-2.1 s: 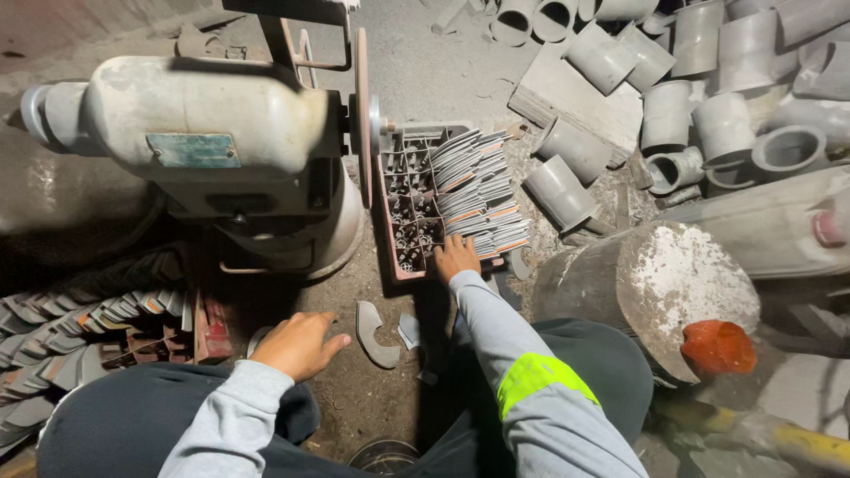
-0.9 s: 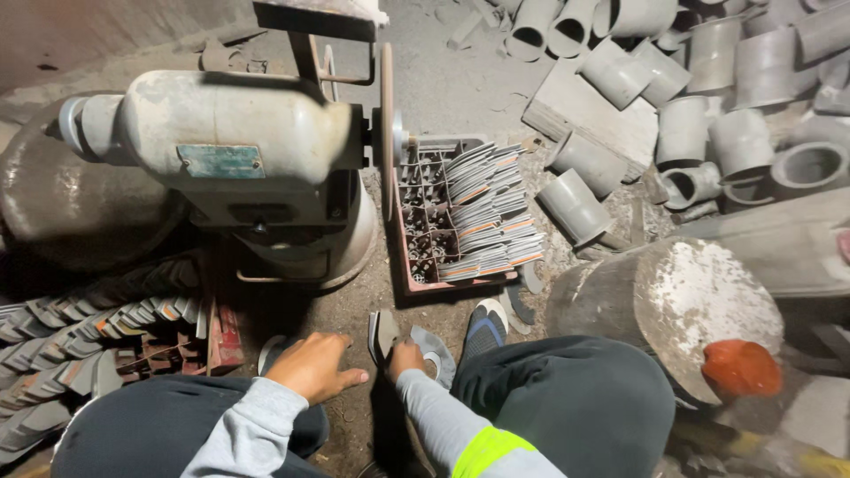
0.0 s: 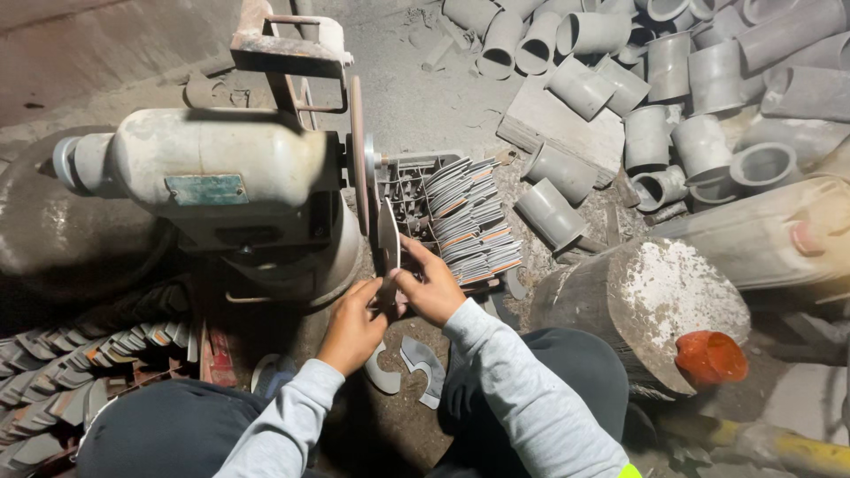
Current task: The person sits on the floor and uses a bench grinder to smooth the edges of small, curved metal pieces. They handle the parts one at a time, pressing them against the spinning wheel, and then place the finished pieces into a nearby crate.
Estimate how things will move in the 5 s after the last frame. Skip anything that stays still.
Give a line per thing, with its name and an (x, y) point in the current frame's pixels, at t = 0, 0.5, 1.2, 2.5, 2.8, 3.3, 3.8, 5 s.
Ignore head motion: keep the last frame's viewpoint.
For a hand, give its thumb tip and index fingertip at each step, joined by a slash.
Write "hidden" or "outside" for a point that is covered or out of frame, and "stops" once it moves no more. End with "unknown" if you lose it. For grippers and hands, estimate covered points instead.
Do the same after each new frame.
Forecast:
curved gray metal piece: (388, 250) (377, 235) (385, 268) (385, 242) (379, 226) (394, 271) (383, 233) (387, 231)
left hand: (389, 310)/(385, 284) (384, 296)/(387, 273) (374, 329)/(367, 295) (377, 310)/(376, 292) (382, 279)/(386, 262) (374, 333)/(369, 294) (387, 288)/(388, 265) (391, 285)/(395, 268)
right hand: (396, 274)/(395, 239) (391, 249)/(373, 211) (408, 277)/(387, 240) (395, 261)/(381, 224) (390, 240)/(373, 200) (404, 288)/(385, 259) (395, 248)/(379, 214) (394, 251)/(380, 211)

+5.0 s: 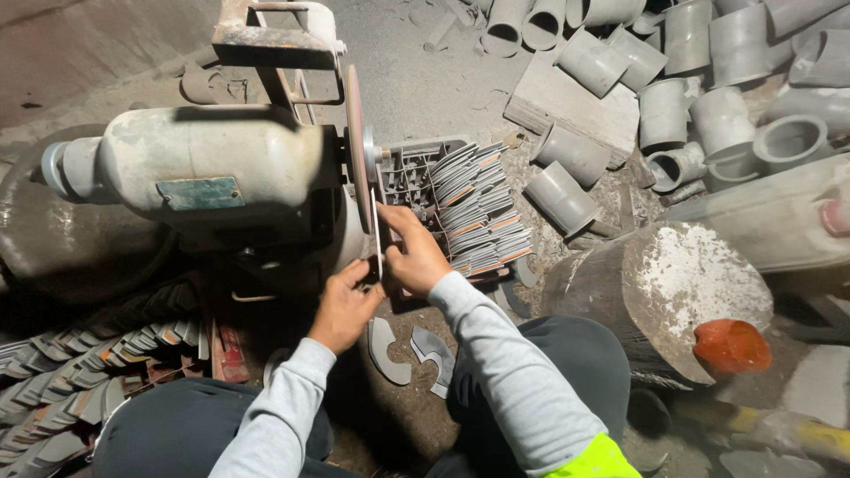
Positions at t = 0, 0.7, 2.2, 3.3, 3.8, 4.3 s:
curved gray metal piece: (377, 236) (389, 281) (391, 280) (374, 250) (374, 279) (375, 264)
left hand: (392, 284)/(395, 265) (389, 347)/(379, 308) (418, 337)/(404, 316) (378, 267)/(391, 261) (386, 319)/(356, 284) (379, 282)/(393, 273)
right hand: (395, 248)/(378, 206) (422, 292)/(390, 257) (409, 319)/(402, 281) (392, 238)/(371, 202) (408, 278)/(384, 252) (391, 251)/(374, 214)

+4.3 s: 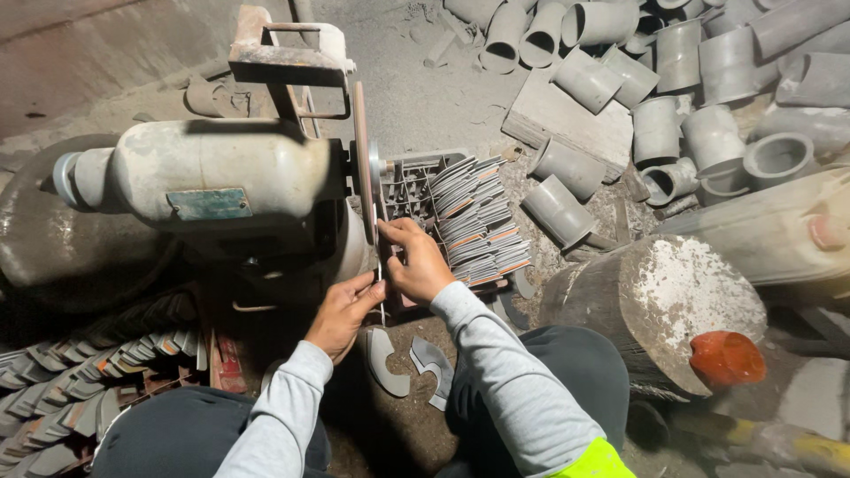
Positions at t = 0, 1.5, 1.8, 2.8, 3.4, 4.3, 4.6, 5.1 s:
curved gray metal piece: (380, 270) (365, 274) (381, 264) (398, 313) (396, 315) (417, 271) (385, 255) (387, 298)
left hand: (383, 287)/(397, 279) (365, 321)/(340, 275) (387, 313)/(375, 286) (397, 356)/(382, 319) (392, 355)/(382, 316) (405, 339)/(398, 303) (395, 305)/(400, 286) (378, 363)/(373, 324)
right hand: (395, 257)/(379, 221) (430, 280)/(403, 264) (414, 268)/(387, 242) (457, 142)/(406, 103) (461, 149)/(428, 142) (419, 285)/(428, 262) (398, 247)/(387, 219) (407, 305)/(387, 275)

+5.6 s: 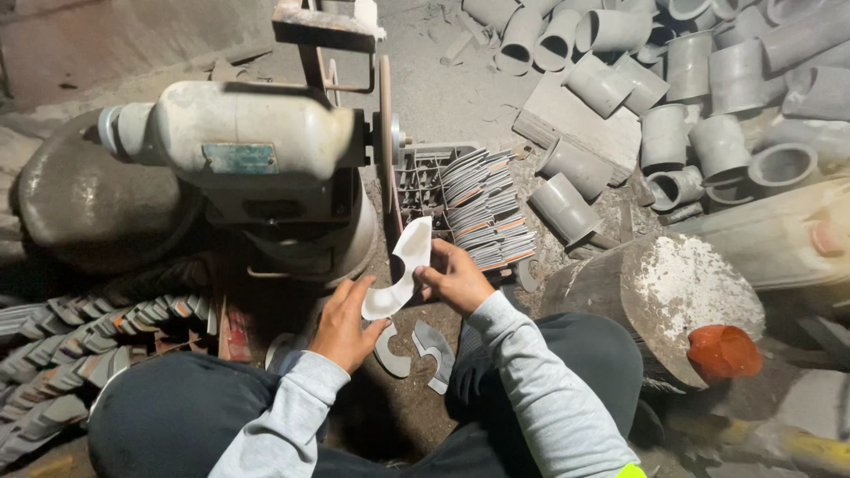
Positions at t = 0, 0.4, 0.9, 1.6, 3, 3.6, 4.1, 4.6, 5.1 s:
curved gray metal piece: (404, 270) (440, 280) (412, 182) (418, 348) (366, 333) (334, 348) stops
curved blue-gray metal piece: (436, 352) (436, 352) (436, 352) (436, 352) (436, 352) (436, 352) (436, 352) (436, 352) (430, 333)
left hand: (386, 322)/(371, 278) (415, 320)/(400, 290) (399, 248)/(405, 237) (435, 366)/(417, 336) (356, 445)/(352, 400) (362, 305)/(345, 306) (360, 322)/(349, 320) (364, 324)/(349, 299) (344, 316)/(329, 315)
right hand: (415, 269)/(410, 249) (438, 243)/(422, 239) (411, 217)/(395, 180) (432, 334)/(420, 313) (388, 330)/(393, 322) (396, 383)/(405, 373) (392, 373)/(398, 349) (388, 356)/(394, 341) (430, 356)/(454, 343)

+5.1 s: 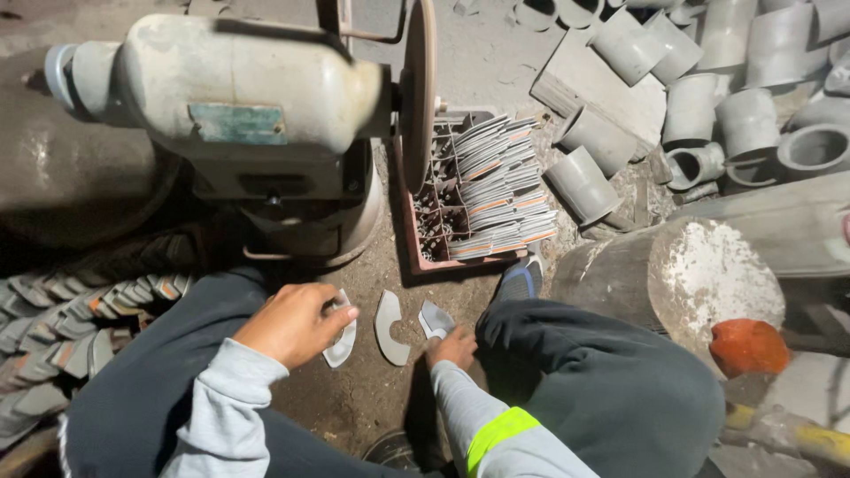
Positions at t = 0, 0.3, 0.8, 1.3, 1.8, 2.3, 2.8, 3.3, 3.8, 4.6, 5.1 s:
curved gray metal piece: (343, 335) (343, 326) (341, 316) (331, 325) (415, 321) (392, 312) (362, 313) (358, 315) (378, 322) (398, 315) (386, 310)
curved blue-gray metal piece: (437, 323) (433, 321) (430, 321) (434, 318) (433, 299) (452, 302) (403, 318) (392, 316) (419, 308) (418, 314) (425, 306)
left hand: (353, 316)/(333, 312) (360, 318)/(349, 314) (345, 336)/(330, 325) (364, 341)/(337, 332) (428, 345)/(428, 325) (401, 324)/(395, 318) (372, 323)/(364, 324) (367, 328)/(356, 327) (384, 332)/(381, 326) (411, 297)/(396, 291) (389, 305)/(374, 305)
right hand: (431, 342)/(456, 329) (431, 342)/(461, 327) (431, 341)/(445, 331) (429, 313)/(430, 304) (429, 297)/(428, 292) (449, 312)/(452, 304) (400, 351)/(419, 328) (393, 351)/(406, 331) (419, 311)/(417, 318) (412, 319)/(407, 319) (422, 326)/(434, 313)

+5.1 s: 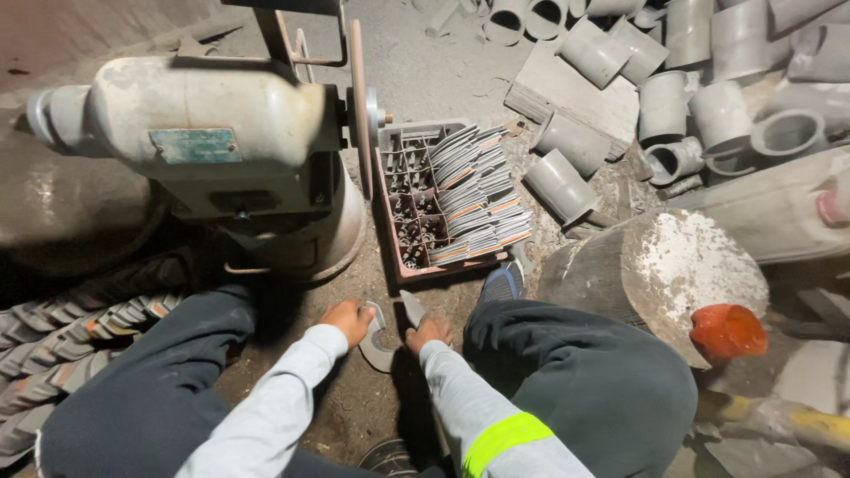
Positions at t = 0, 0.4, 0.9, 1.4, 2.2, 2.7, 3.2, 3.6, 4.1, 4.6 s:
curved gray metal piece: (371, 313) (366, 311) (369, 303) (371, 295) (426, 289) (408, 272) (397, 206) (382, 207) (392, 241) (379, 212)
curved blue-gray metal piece: (413, 311) (416, 303) (425, 310) (424, 308) (443, 330) stops
left hand: (373, 308)/(360, 309) (355, 311)/(358, 315) (353, 303)/(360, 303) (358, 289)/(370, 287) (443, 302)/(433, 305) (415, 294)/(429, 290) (407, 267)/(415, 255) (390, 244)/(400, 240) (396, 297)/(386, 261) (387, 240)/(395, 241)
right hand: (412, 331)/(425, 318) (415, 322)/(425, 316) (420, 323)/(431, 319) (427, 300)/(439, 300) (445, 318)/(450, 306) (438, 244)/(429, 231) (409, 206)/(404, 171) (395, 201)/(382, 160) (419, 241)/(398, 205) (396, 206)/(381, 163)

